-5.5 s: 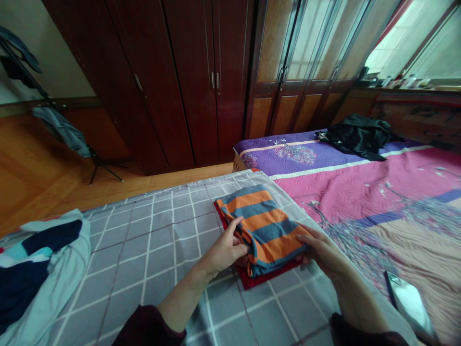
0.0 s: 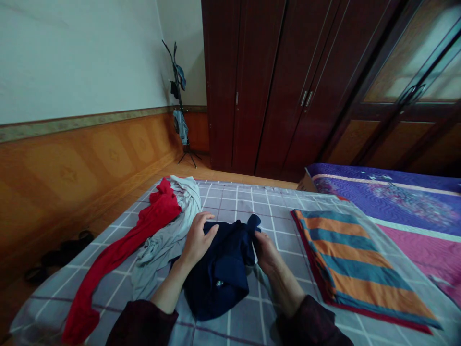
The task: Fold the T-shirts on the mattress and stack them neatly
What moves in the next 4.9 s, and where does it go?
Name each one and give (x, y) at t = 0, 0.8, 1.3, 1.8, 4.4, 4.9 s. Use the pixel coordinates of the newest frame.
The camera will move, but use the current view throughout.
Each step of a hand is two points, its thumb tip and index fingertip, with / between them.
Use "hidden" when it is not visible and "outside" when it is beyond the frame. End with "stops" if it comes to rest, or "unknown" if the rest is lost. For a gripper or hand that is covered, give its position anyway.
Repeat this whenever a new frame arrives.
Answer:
navy polo T-shirt with light blue and white sleeve stripes: (220, 267) (227, 267) (227, 268) (228, 263) (249, 193) (262, 231)
left hand: (215, 225)/(215, 219) (217, 226)/(220, 227) (188, 299)/(218, 276) (208, 249)/(210, 246) (204, 86)/(200, 94) (188, 204)/(190, 209)
right hand: (249, 230)/(248, 232) (264, 235)/(263, 234) (272, 239)/(272, 234) (275, 270)/(271, 232) (361, 101)/(362, 119) unknown

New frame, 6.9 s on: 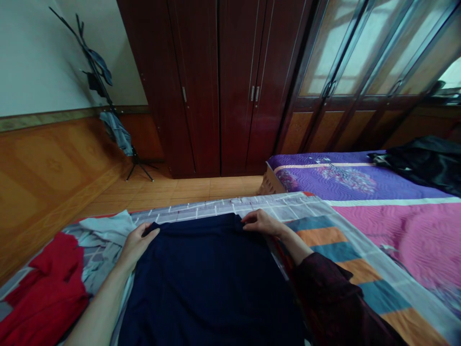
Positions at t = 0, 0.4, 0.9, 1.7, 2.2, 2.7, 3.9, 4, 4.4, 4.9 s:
navy polo T-shirt with light blue and white sleeve stripes: (209, 288) (208, 288) (209, 290) (209, 288) (213, 286) (214, 285) (220, 300) stops
left hand: (161, 228)/(158, 226) (159, 226)/(158, 227) (159, 226)/(158, 226) (156, 229)/(152, 227) (156, 229)/(155, 230) (142, 226)/(145, 227) (181, 241)/(180, 224) (181, 240)/(178, 223) (188, 266)/(190, 240) outside
right hand: (244, 229)/(241, 225) (244, 227)/(243, 226) (244, 233)/(242, 228) (249, 219)/(248, 220) (253, 210)/(256, 214) (254, 209)/(255, 211) (232, 229)/(233, 211) (233, 226)/(236, 209) (235, 223)/(237, 207) (239, 243)/(232, 232)

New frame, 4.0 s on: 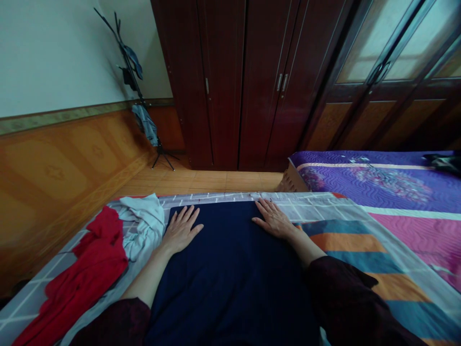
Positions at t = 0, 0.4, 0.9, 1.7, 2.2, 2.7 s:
navy polo T-shirt with light blue and white sleeve stripes: (230, 277) (230, 277) (230, 277) (230, 280) (230, 285) (230, 339)
left hand: (201, 226)/(199, 210) (208, 250)/(210, 227) outside/(136, 335) outside outside unknown
right hand: (252, 220)/(255, 203) (253, 216)/(256, 202) (257, 236)/(251, 225) outside/(277, 333) outside unknown

